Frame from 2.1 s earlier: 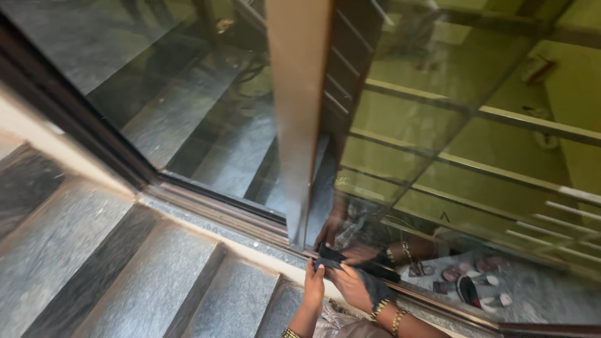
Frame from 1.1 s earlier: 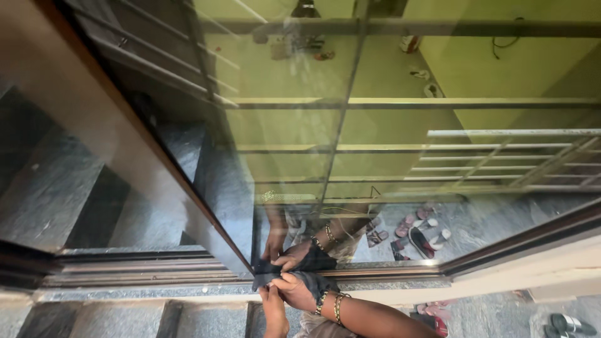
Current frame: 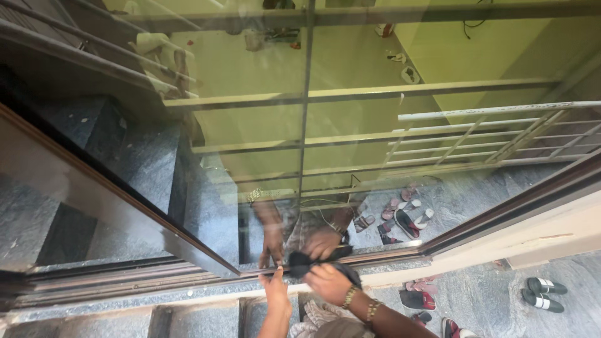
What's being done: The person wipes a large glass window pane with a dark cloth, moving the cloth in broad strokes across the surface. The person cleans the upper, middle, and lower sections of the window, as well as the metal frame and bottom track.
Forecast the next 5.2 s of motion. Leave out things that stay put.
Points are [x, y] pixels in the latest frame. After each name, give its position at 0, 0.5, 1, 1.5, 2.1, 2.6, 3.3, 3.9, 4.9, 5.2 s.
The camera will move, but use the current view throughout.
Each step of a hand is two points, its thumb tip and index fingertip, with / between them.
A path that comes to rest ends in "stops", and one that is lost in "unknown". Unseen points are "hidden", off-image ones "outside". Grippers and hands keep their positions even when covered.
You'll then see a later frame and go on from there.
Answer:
dark cloth: [317, 269] [360, 262] [369, 268] [375, 273] [397, 267] [349, 272] [390, 264] [398, 262] [389, 267] [371, 271]
left hand: [279, 267]/[261, 269] [312, 264]/[292, 258] [325, 286]/[315, 261] [322, 283]/[319, 259] [322, 285]/[319, 258] [321, 285]/[318, 258] [321, 286]/[317, 259] [318, 285]/[315, 258] stops
right hand: [311, 288]/[304, 279] [359, 281]/[352, 260] [369, 279]/[366, 262] [383, 272]/[382, 252] [407, 260]/[418, 244] [368, 256]/[374, 247] [412, 245]/[421, 239] [417, 246]/[425, 246] [411, 241]/[414, 245] [396, 243]/[392, 247]

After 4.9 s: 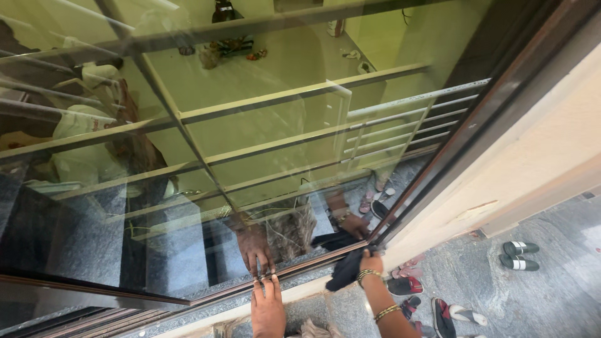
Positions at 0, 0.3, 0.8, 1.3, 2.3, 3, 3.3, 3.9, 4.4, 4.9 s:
dark cloth: [347, 269] [330, 277] [358, 262] [361, 257] [381, 213] [319, 267] [312, 272] [331, 270] [325, 276] [294, 292]
left hand: [277, 299]/[272, 274] [277, 299]/[272, 274] [275, 298]/[271, 274] [276, 296]/[271, 273] [276, 294]/[270, 272] [277, 298]/[273, 273] [278, 302]/[273, 275] [284, 305]/[271, 276] [282, 310]/[268, 284] [278, 309]/[263, 295]
right hand: [363, 238]/[368, 242] [349, 243]/[348, 248] [381, 231]/[381, 235] [375, 239]/[378, 240] [367, 221]/[388, 211] [319, 261]/[333, 250] [326, 254]/[338, 247] [340, 252]/[347, 247] [323, 257]/[336, 256] [299, 279]/[311, 272]

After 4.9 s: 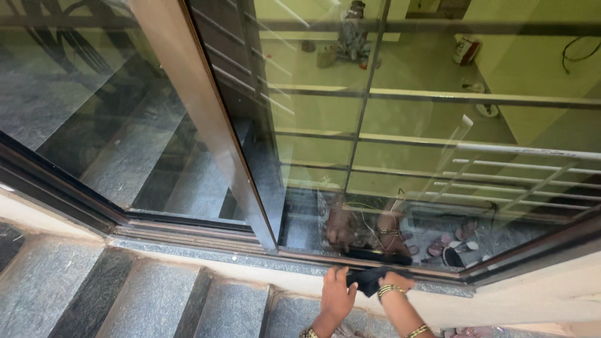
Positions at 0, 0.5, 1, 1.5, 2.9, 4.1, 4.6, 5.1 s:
dark cloth: [370, 279] [310, 272] [289, 262] [307, 255] [456, 145] [332, 99] [537, 153] [418, 130]
left hand: [356, 284]/[345, 266] [320, 261]/[316, 260] [297, 246]/[291, 243] [317, 244]/[309, 243] [329, 222]/[317, 203] [325, 218]/[292, 185] [339, 202]/[309, 180] [364, 197]/[341, 171]
right hand: [380, 269]/[392, 269] [312, 256]/[313, 257] [299, 266]/[294, 257] [330, 261]/[320, 247] [422, 167]/[444, 131] [305, 124]/[295, 91] [496, 169]/[553, 134] [376, 158]/[384, 121]

